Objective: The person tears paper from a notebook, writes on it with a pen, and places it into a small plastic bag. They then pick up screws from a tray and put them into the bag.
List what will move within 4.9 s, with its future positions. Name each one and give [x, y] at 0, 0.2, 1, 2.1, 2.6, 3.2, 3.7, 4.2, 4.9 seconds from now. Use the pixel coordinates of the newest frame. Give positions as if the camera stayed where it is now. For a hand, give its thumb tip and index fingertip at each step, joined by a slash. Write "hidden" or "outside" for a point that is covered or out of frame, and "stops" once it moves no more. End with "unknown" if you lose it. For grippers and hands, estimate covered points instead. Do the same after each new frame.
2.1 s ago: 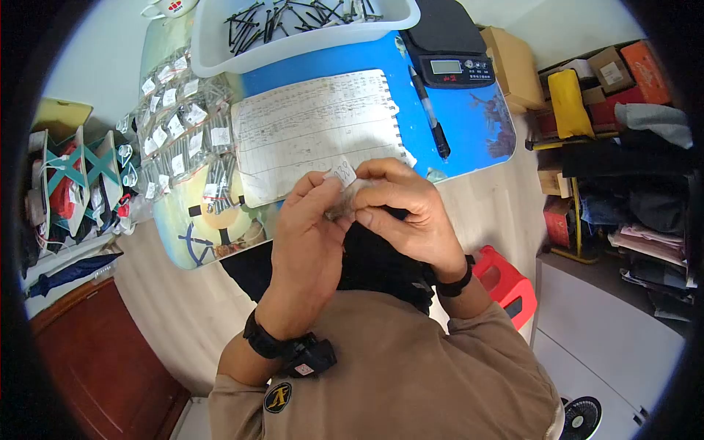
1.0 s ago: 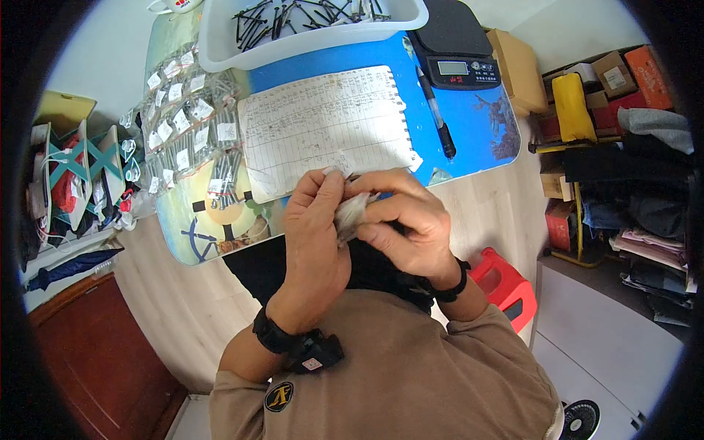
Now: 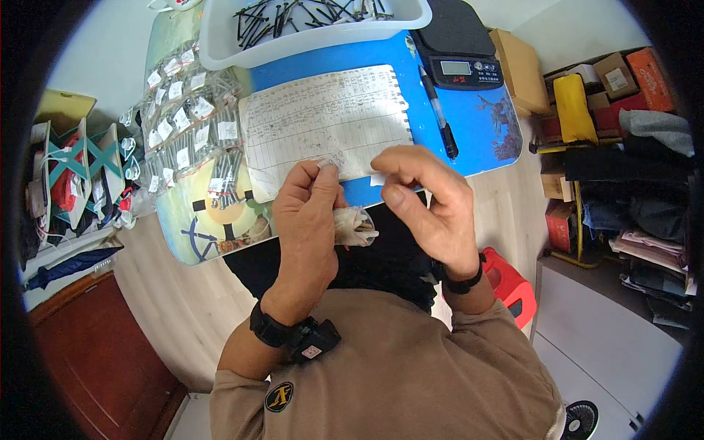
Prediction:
small white paper label: [331, 161] [359, 172] [387, 203] [368, 224] [365, 225] [365, 226] [374, 220] [439, 215] [461, 211]
small clear bag filled with screws: [353, 227] [365, 238] [357, 225] [352, 222] [351, 222] [348, 220] [352, 216] [401, 218] [425, 206]
left hand: [326, 164]/[334, 170] [351, 172]/[355, 178] [349, 171]/[358, 175] [342, 169]/[351, 169] [343, 170]/[352, 172] [339, 170]/[349, 171] [341, 177]/[350, 171] [416, 238]/[419, 222] [431, 211]/[438, 209]
right hand: [381, 197]/[378, 171] [373, 179]/[371, 161] [396, 199]/[404, 198] [378, 223]/[387, 223] [376, 224]/[386, 223] [372, 232]/[372, 220] [367, 226]/[367, 212] [424, 219]/[417, 211] [437, 215]/[441, 201]

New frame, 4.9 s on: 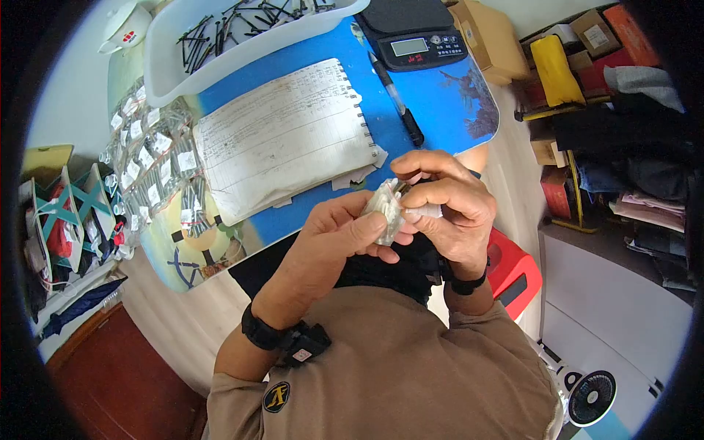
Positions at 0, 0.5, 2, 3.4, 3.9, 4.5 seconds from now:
small white paper label: [425, 210] [415, 189] [461, 152] [439, 175] [418, 179] [419, 189]
small clear bag filled with screws: [384, 210] [374, 195] [404, 180] [393, 175] [380, 177] [385, 192]
left hand: [388, 217]/[402, 210] [375, 195]/[384, 191] [406, 183]/[406, 176] [396, 183]/[388, 153] [386, 186]/[371, 155] [386, 204]/[374, 169]
right hand: [399, 218]/[401, 202] [391, 190]/[398, 178] [456, 155]/[441, 146] [443, 183]/[443, 179] [429, 175]/[422, 175] [428, 179]/[426, 193]

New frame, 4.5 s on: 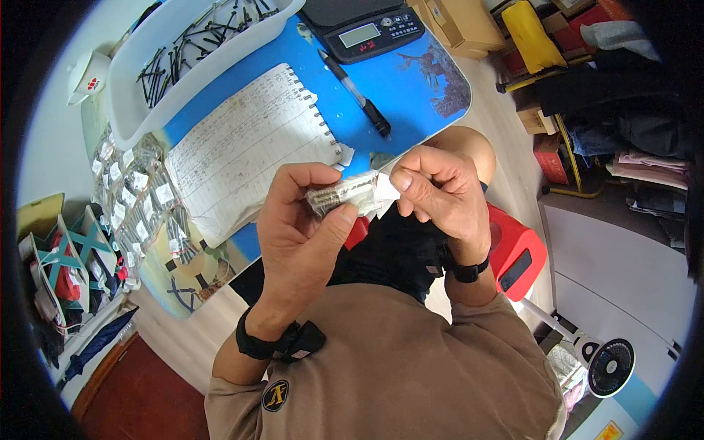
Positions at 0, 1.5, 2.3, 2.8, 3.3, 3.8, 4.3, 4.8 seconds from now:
small white paper label: [386, 187] [364, 199] [355, 196] [345, 190] [347, 196] [352, 184] [345, 193] [342, 189]
small clear bag filled with screws: [348, 197] [340, 199] [337, 195] [327, 189] stops
left hand: [350, 210]/[332, 175] [325, 196]/[336, 182] [323, 191]/[334, 176] [315, 190]/[322, 168] [321, 202]/[326, 171] [316, 199]/[327, 167] [312, 201]/[325, 171] [310, 199]/[323, 169]
right hand: [393, 176]/[395, 189] [371, 202]/[371, 193] [367, 192]/[370, 186] [349, 205]/[353, 188] [356, 198]/[353, 189] [364, 181]/[361, 173] [354, 197]/[358, 189] [351, 195]/[355, 182]

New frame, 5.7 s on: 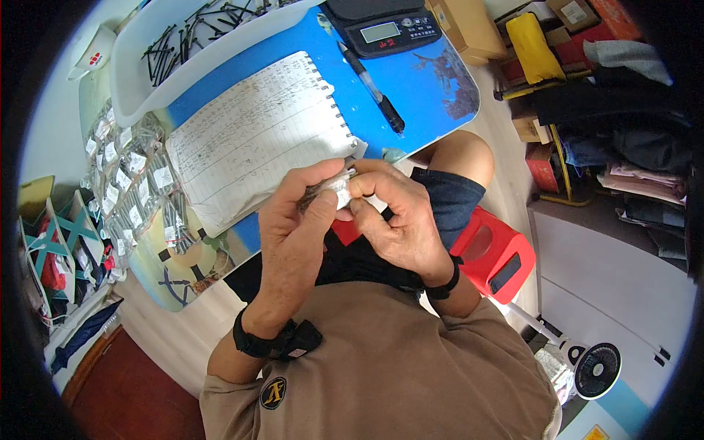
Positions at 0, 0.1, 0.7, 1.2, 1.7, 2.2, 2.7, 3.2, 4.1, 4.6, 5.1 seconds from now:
small white paper label: [341, 195] [336, 193] [335, 205] [320, 211] [317, 222] [224, 290] [156, 290] [162, 259] [164, 252] stops
small clear bag filled with screws: [331, 190] [328, 190] [330, 202] [313, 207] [310, 224] [216, 283] [154, 285] [160, 254] [164, 244] stops
left hand: [330, 192]/[340, 164] [326, 189]/[337, 165] [342, 215]/[343, 172] [313, 217]/[319, 180] [315, 233]/[313, 187] [216, 290]/[211, 243] [141, 287]/[133, 265] [160, 262]/[138, 238] [175, 263]/[157, 236] [191, 271]/[166, 252] [360, 77]/[369, 47]
right hand: [352, 201]/[350, 187] [347, 208]/[345, 190] [352, 236]/[340, 215] [345, 226]/[335, 201] [334, 246]/[326, 207] [241, 300]/[204, 280] [230, 307]/[197, 296] [250, 292]/[230, 285] [264, 291]/[249, 283] [309, 378]/[257, 362] outside

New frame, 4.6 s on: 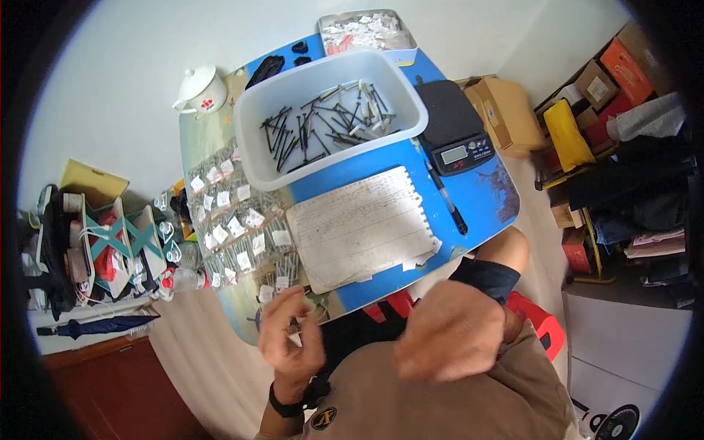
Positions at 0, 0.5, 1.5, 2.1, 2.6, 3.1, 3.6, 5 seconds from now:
empty clear zip bag: hidden hidden hidden hidden [381, 26] [442, 196] [447, 266] [405, 283]
left hand: [306, 314]/[297, 296] [445, 202]/[453, 183] [417, 187]/[419, 173] [417, 188]/[417, 173] [418, 189]/[414, 168] [430, 211]/[425, 198] [434, 280]/[438, 274] [406, 289]/[409, 289]
right hand: [423, 366]/[397, 357] [535, 404]/[497, 428] [390, 41]/[382, 34] [374, 41]/[380, 40] [386, 32]/[385, 31] [465, 199]/[461, 193] [461, 274]/[459, 266] [410, 294]/[408, 288]

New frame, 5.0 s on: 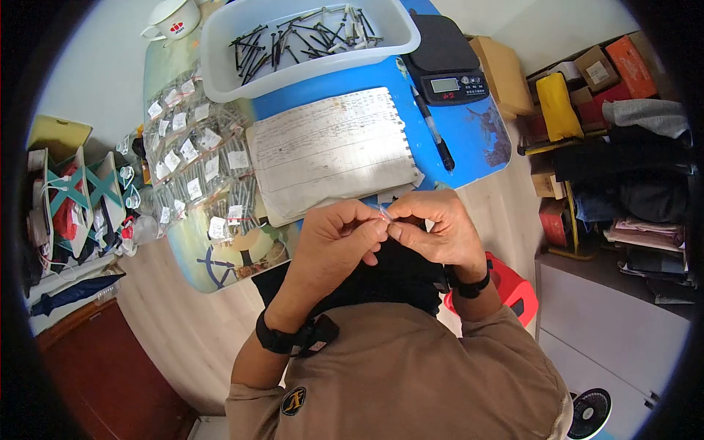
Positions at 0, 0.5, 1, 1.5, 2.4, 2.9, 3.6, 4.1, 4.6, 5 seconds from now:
empty clear zip bag: [383, 214] [384, 219] [394, 240] [386, 243] [397, 256] [385, 261] [365, 253] [364, 252] [377, 254] [376, 270]
left hand: [385, 221]/[388, 222] [368, 217]/[365, 222] [388, 241]/[384, 241] [379, 250]/[371, 252] [402, 272]/[402, 230] [401, 272]/[388, 242] [389, 284]/[375, 254] [395, 274]/[376, 252] [399, 269]/[387, 254] [397, 278]/[388, 271]
right hand: [389, 229]/[387, 222] [394, 223]/[391, 218] [391, 253]/[386, 246] [393, 241]/[391, 233] [404, 246]/[407, 228] [401, 246]/[402, 245] [381, 271]/[366, 263] [384, 260]/[368, 252] [398, 258]/[382, 255] [408, 273]/[382, 270]

